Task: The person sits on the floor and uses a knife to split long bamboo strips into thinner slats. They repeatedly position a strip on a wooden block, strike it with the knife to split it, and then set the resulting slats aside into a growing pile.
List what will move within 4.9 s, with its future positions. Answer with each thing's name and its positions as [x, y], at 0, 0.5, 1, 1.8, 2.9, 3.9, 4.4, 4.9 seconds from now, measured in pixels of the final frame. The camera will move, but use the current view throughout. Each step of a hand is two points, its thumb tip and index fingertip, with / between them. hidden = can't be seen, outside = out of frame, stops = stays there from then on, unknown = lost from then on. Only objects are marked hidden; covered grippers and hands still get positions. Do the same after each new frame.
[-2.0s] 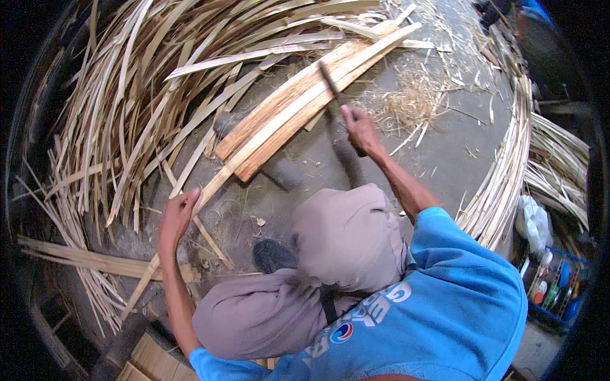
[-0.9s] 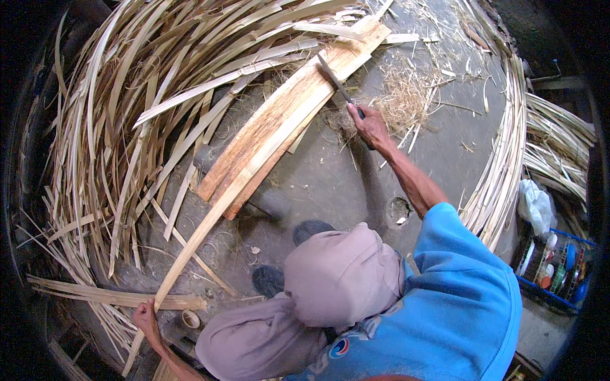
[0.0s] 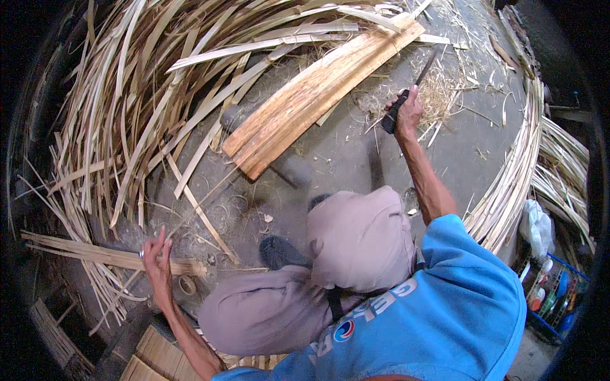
black-handled knife: [412, 88] [249, 183] [316, 130] [395, 81] [401, 77] [470, 121] stops
long pale bamboo strip: [234, 174] [251, 148] [251, 155] [237, 166] [202, 153] hidden [58, 61] [127, 43]
left hand: [169, 244]/[161, 228] [208, 192]/[203, 175] [208, 203]/[202, 187] [151, 272]/[145, 258] [124, 275]/[111, 260] unknown
right hand: [416, 86]/[399, 96] [278, 188]/[291, 176] [337, 143]/[344, 141] [388, 90]/[391, 103] [405, 95]/[403, 88] [282, 71]/[280, 80] [28, 203]/[24, 135] unknown

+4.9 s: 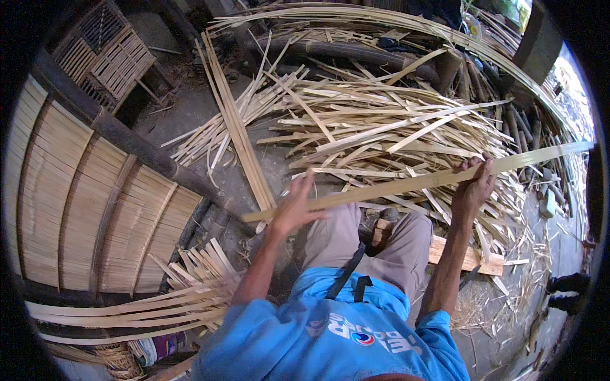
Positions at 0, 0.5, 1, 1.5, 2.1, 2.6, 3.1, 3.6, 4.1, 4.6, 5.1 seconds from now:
long pale bamboo strip: [434, 179] [369, 136] [226, 106] [212, 135] [232, 131] [241, 123] [346, 122] [391, 145] [387, 182] [389, 188] [402, 163]
left hand: [329, 216]/[311, 168] [275, 270]/[269, 265] [254, 186]/[254, 193] [226, 171]/[233, 178] [250, 169]/[250, 179] [259, 196]/[255, 198] [286, 201]/[290, 209] [268, 199]/[273, 205] [260, 226]/[289, 233] [326, 228]/[335, 235] [263, 207]/[274, 205]
right hand: [490, 161]/[482, 154] [371, 111]/[352, 110] [331, 178]/[333, 167] [391, 236]/[386, 235] [398, 239]/[393, 240] [404, 171]/[400, 173] [433, 54]/[395, 49] [419, 116]/[415, 114] [449, 145]/[447, 150] [454, 157]/[446, 154] [419, 156]/[402, 153]

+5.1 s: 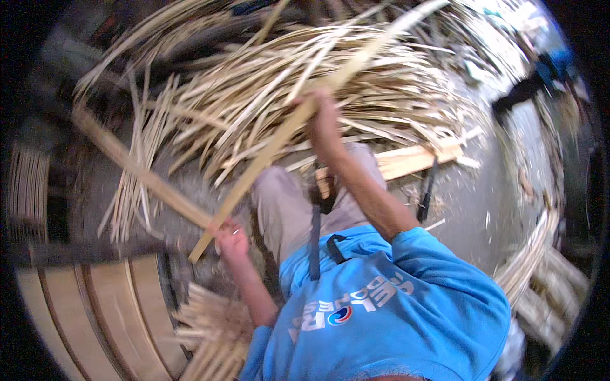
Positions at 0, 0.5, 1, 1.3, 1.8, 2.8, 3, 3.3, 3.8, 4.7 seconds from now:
long pale bamboo strip: [310, 107] [356, 129] [319, 133] [337, 137] [292, 145] [222, 131] [182, 108] [182, 126] [121, 183] [176, 208]
left hand: [206, 227]/[215, 217] [208, 172]/[222, 158] [151, 176]/[158, 169] [137, 181]/[141, 175] [211, 164]/[228, 147] [339, 204]/[336, 200] [370, 217]/[362, 200] [344, 192]/[345, 180] [157, 191]/[163, 191] [224, 224]/[224, 224]
right hand: [323, 90]/[304, 96] [253, 142]/[248, 154] [417, 148]/[435, 133] [416, 138]/[428, 115] [430, 135]/[431, 142] [348, 179]/[359, 184] [307, 142]/[305, 153] [153, 106]/[159, 100] [307, 150]/[305, 146] [381, 161]/[377, 162]

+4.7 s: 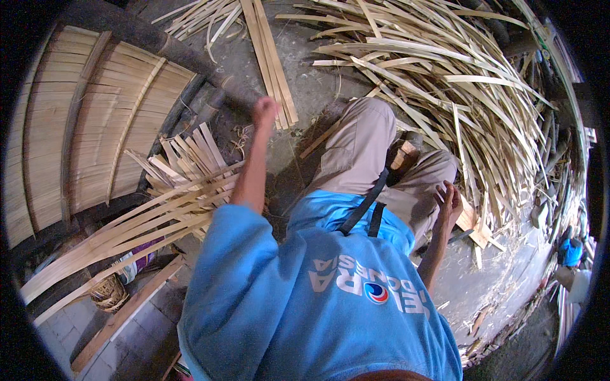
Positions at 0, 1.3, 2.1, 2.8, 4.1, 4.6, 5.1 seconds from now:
long narrow bamboo strip: [119, 217] [97, 234] [113, 198] [503, 183] [451, 190] [436, 171] [420, 166]
left hand: [274, 102]/[274, 102] [105, 236]/[108, 223] [87, 220]/[111, 196] [495, 203]/[507, 176] [409, 186]/[409, 167] [337, 104]/[315, 114] [371, 94]/[368, 84]
right hand: [452, 187]/[446, 183] [394, 137]/[393, 138] [391, 136]/[389, 134] [426, 165]/[422, 154] [447, 185]/[437, 179] [474, 229]/[466, 204] [446, 187]/[443, 178]

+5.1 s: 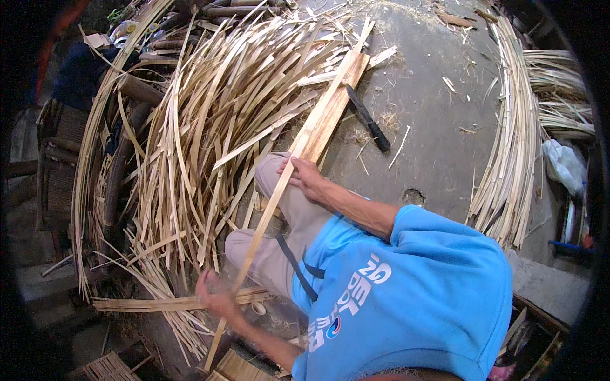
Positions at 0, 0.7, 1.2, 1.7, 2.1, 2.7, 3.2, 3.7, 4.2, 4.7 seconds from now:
black-handled knife: [367, 118] [367, 118] [363, 112] [373, 128] [329, 153] [320, 167] [360, 116] [361, 117] [366, 126] [335, 131]
long narrow bamboo strip: [286, 176] [272, 166] [259, 162] [292, 192] [286, 199] [284, 209] [278, 221] [287, 207] [272, 206] [274, 212]
left hand: [212, 276]/[208, 273] [297, 133]/[288, 128] [234, 210]/[228, 200] [258, 247]/[255, 238] [260, 248]/[256, 238] [256, 261]/[250, 252] [231, 302]/[224, 291] [257, 252]/[254, 265] [248, 261]/[250, 262] [254, 255]/[246, 246]
right hand: [292, 158]/[285, 162] [275, 182]/[270, 186] [367, 133]/[376, 124] [374, 131]/[381, 132] [337, 158]/[348, 159] [339, 152]/[349, 153] [360, 120]/[370, 129] [359, 126]/[369, 132] [364, 119]/[364, 132] [342, 150]/[349, 149]

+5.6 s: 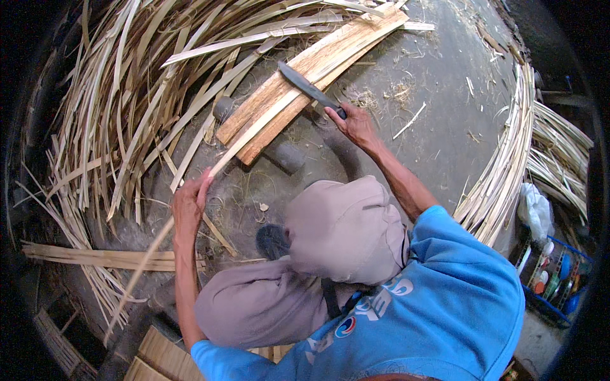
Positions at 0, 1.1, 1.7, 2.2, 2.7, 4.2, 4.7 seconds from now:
black-handled knife: [313, 92] [387, 61] [272, 118] [332, 73] [342, 62] [284, 109] [300, 112]
long narrow bamboo strip: [243, 141] [230, 157] [233, 142] [231, 139] [223, 148] [231, 153] [234, 146]
left hand: [204, 181]/[204, 171] [161, 254]/[158, 244] [198, 199]/[188, 211] [178, 230]/[174, 239] [168, 243]/[166, 256] [209, 185]/[202, 201] [209, 185]/[202, 202]
right hand: [317, 121]/[329, 122] [379, 69]/[383, 87] [297, 135]/[312, 132] [341, 85]/[350, 95] [352, 84]/[363, 91] [303, 128]/[318, 123] [329, 116]/[341, 118]

